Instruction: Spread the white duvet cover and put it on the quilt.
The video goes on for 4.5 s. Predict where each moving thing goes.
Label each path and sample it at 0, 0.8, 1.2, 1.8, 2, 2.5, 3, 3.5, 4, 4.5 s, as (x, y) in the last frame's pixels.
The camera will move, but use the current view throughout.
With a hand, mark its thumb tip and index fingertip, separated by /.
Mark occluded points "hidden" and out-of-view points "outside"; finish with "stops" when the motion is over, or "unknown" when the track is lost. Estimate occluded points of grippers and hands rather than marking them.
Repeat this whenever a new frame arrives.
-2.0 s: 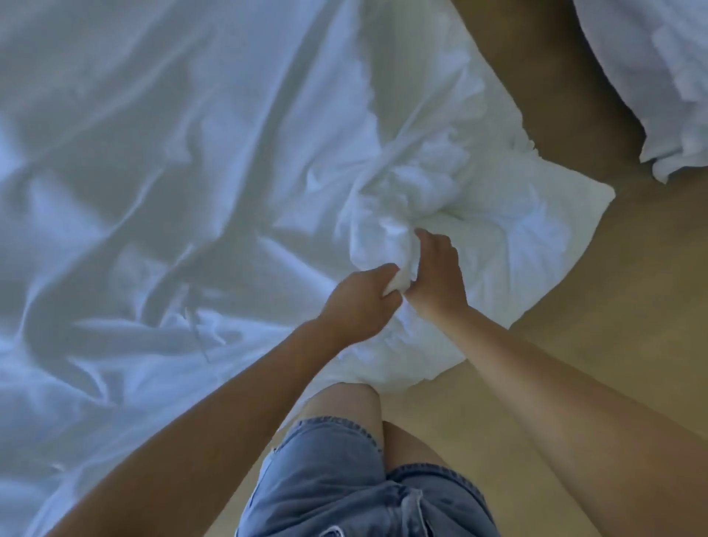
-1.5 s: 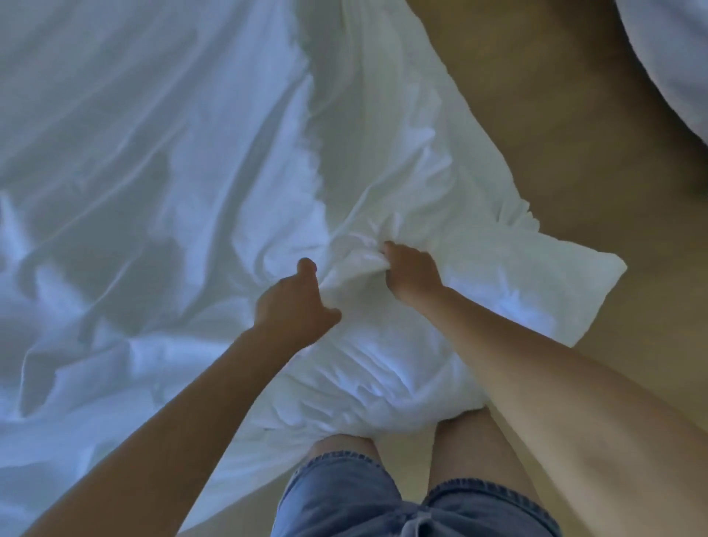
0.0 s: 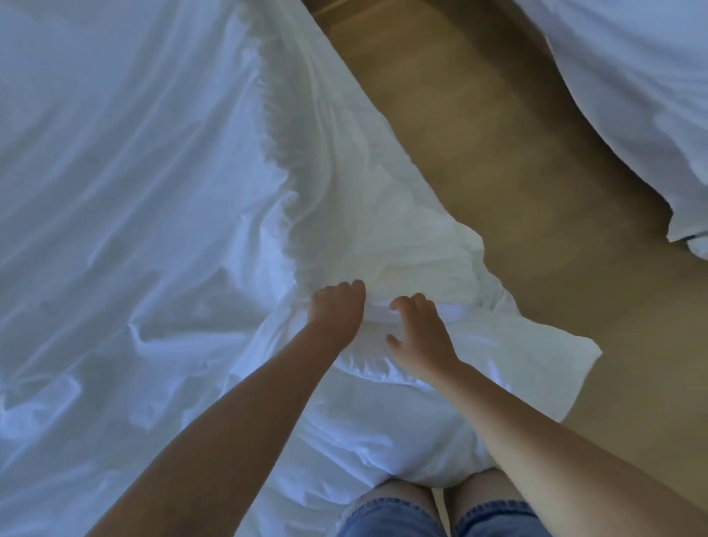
white duvet cover: (177, 210) outside outside outside outside outside outside outside outside outside
white quilt: (398, 410) outside outside outside stops
left hand: (353, 302)/(350, 293) (207, 225)/(230, 181) (256, 212)/(254, 229) (287, 324)/(298, 329) (306, 325)/(317, 279) (315, 202)/(325, 209) (307, 178)/(323, 176) (311, 198)/(322, 191) (301, 201)/(319, 183) (316, 232)/(317, 213)
right hand: (386, 330)/(392, 301) (295, 239)/(260, 228) (290, 241)/(308, 251) (308, 280)/(304, 276) (301, 273)/(307, 279) (331, 222)/(356, 235) (279, 158)/(286, 179) (289, 179)/(307, 207) (285, 168)/(322, 200) (295, 149)/(346, 168)

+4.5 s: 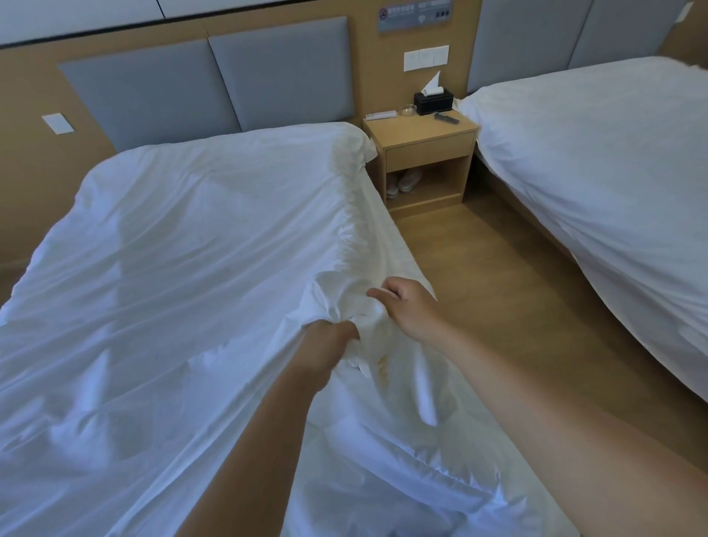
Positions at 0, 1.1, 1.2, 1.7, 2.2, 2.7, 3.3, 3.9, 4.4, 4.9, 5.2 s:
white duvet cover: (210, 293) (211, 304) (208, 304) (208, 299) (210, 303) (210, 306) (254, 311) (316, 389) (364, 424) (386, 437) (328, 454)
white quilt: (404, 476) (404, 476) (404, 476) (404, 476) (404, 476) (404, 476) (404, 476) (404, 476) (404, 476) outside outside
left hand: (368, 332)/(370, 323) (390, 375)/(397, 355) (386, 371)/(396, 353) (402, 367)/(401, 353) (412, 385)/(408, 364) (418, 385)/(416, 377) (449, 383)/(456, 409) (435, 407)/(452, 398) (475, 514)/(456, 492) (470, 513)/(482, 528) outside
right hand: (367, 288)/(391, 303) (368, 320)/(381, 339) (375, 328)/(379, 346) (377, 310)/(384, 337) (378, 319)/(397, 342) (383, 331)/(393, 345) (417, 437)/(420, 419) (441, 435)/(446, 436) (466, 500)/(476, 493) (473, 486)/(478, 483) (433, 511)/(457, 497)

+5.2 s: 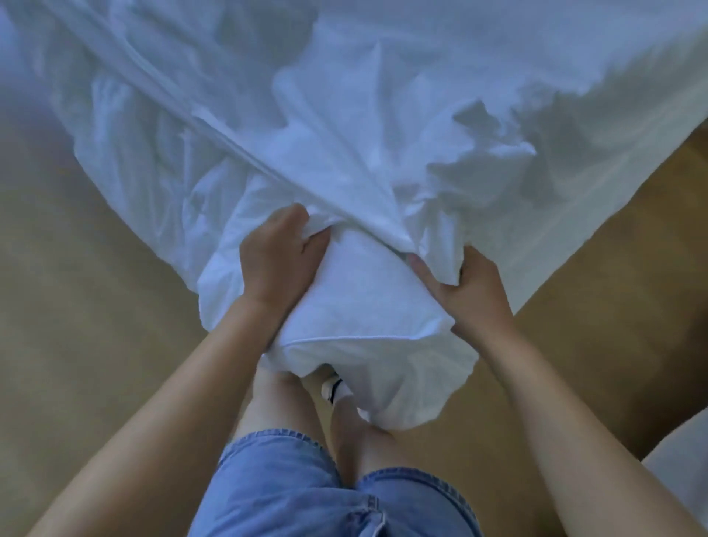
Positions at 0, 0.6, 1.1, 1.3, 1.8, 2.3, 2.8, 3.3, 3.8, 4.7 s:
white duvet cover: (398, 94) outside outside outside outside outside outside outside outside outside
left hand: (329, 222)/(299, 238) (302, 151)/(329, 98) (363, 25)/(379, 48) (386, 124)/(386, 129) (412, 90)/(418, 113) (441, 136)/(428, 135) (445, 138)/(447, 143) (465, 135)/(456, 125) (411, 156)/(432, 168) (407, 193)/(417, 186)
right hand: (403, 253)/(427, 280) (357, 150)/(373, 178) (428, 43)/(402, 96) (421, 76)/(400, 110) (398, 101)/(401, 145) (345, 153)/(397, 106) (457, 175)/(432, 188) (439, 184)/(432, 188) (448, 182)/(484, 176) (400, 228)/(389, 219)

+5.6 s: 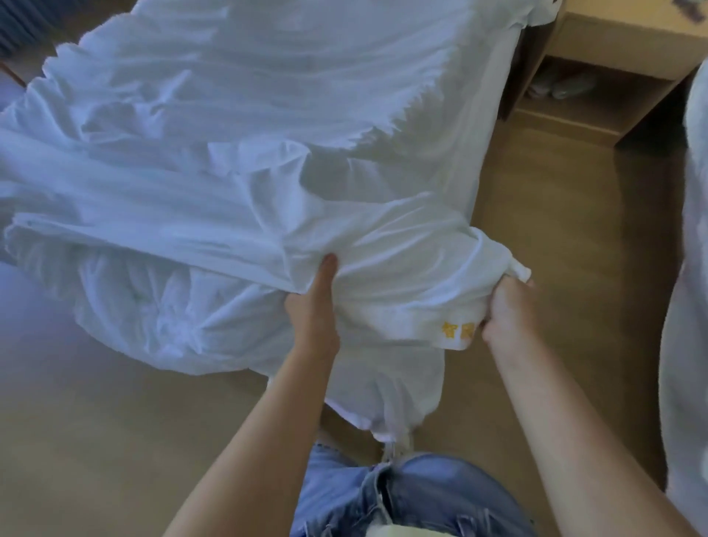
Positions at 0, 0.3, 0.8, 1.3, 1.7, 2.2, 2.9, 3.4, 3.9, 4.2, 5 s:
white duvet cover: (271, 144) (303, 214) (346, 276) (400, 318) (376, 329) (340, 282) (215, 272) (151, 263) (136, 237) (116, 227) (81, 204)
white quilt: (183, 316) (197, 334) (211, 341) hidden hidden hidden hidden hidden hidden hidden hidden
left hand: (334, 256)/(321, 260) (293, 315)/(296, 326) (352, 376)/(366, 392) (394, 448)/(406, 458) (370, 386)/(378, 381) (313, 382)/(339, 395) (183, 336)/(175, 342) (81, 358)/(83, 343) (94, 320)/(109, 324) (78, 299)/(96, 321) (31, 247)/(46, 259)
right hand: (488, 270)/(488, 251) (521, 391)/(519, 361) (499, 451)/(496, 431) (544, 494)/(541, 478) (502, 482)/(510, 449) (361, 437)/(338, 376) (247, 360)/(238, 360) (166, 360)/(162, 356) (131, 356)/(130, 335) (96, 334)/(102, 311) (62, 306)/(77, 274)

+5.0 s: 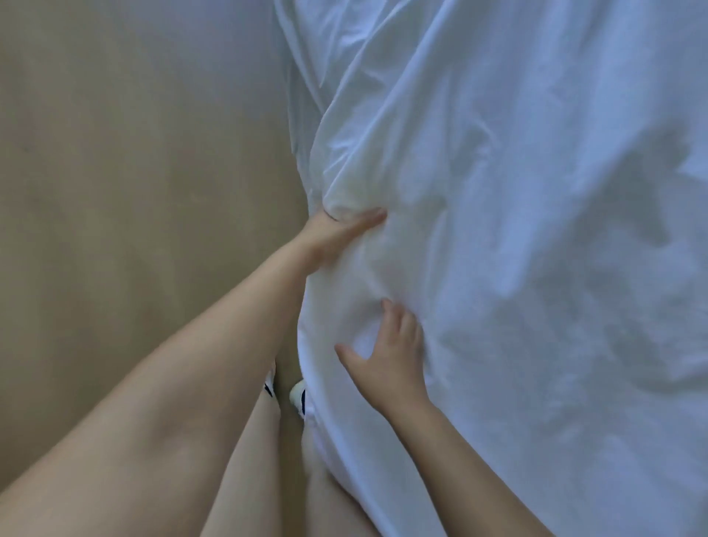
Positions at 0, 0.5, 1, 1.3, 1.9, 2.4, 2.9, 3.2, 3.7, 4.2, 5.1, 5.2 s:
white duvet cover: (520, 255) (561, 264) (607, 270) (559, 278) (521, 271) (529, 286) (476, 356) (461, 420) (470, 494) outside outside outside
left hand: (391, 215)/(365, 204) (552, 128)/(574, 133) (678, 213)/(607, 161) (478, 338)/(492, 290) (506, 331)/(514, 324) (518, 391)/(528, 395) (366, 391)/(354, 393) (398, 421)/(387, 444) (409, 534)/(388, 525) outside outside outside
right hand: (337, 336)/(383, 291) (426, 352)/(521, 365) outside (642, 354)/(675, 346) (666, 346)/(691, 334) (633, 353)/(695, 350) (394, 455)/(440, 439) outside/(398, 525) outside outside outside outside

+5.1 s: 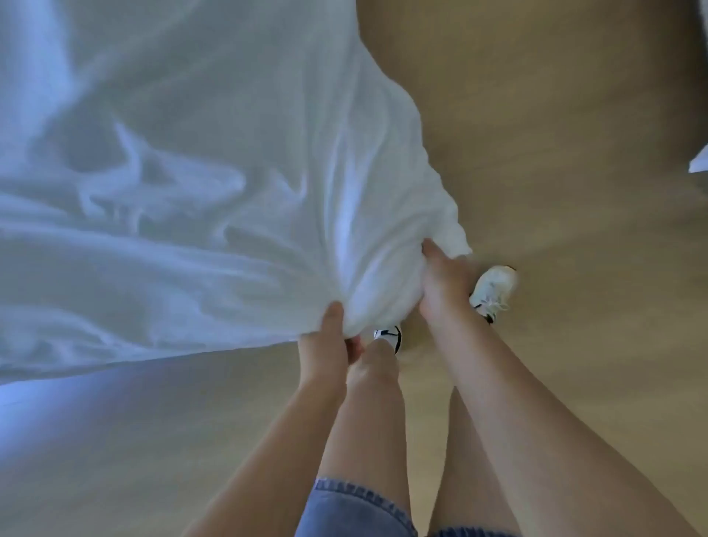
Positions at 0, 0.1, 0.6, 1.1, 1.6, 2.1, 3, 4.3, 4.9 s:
white duvet cover: (210, 188) (206, 179) (161, 47) (161, 47) (161, 47) (161, 47) outside outside outside
left hand: (336, 307)/(346, 325) (332, 342)/(346, 360) (485, 146)/(484, 148) outside outside outside outside outside outside
right hand: (420, 252)/(426, 255) (443, 337)/(440, 346) outside/(699, 43) outside outside unknown

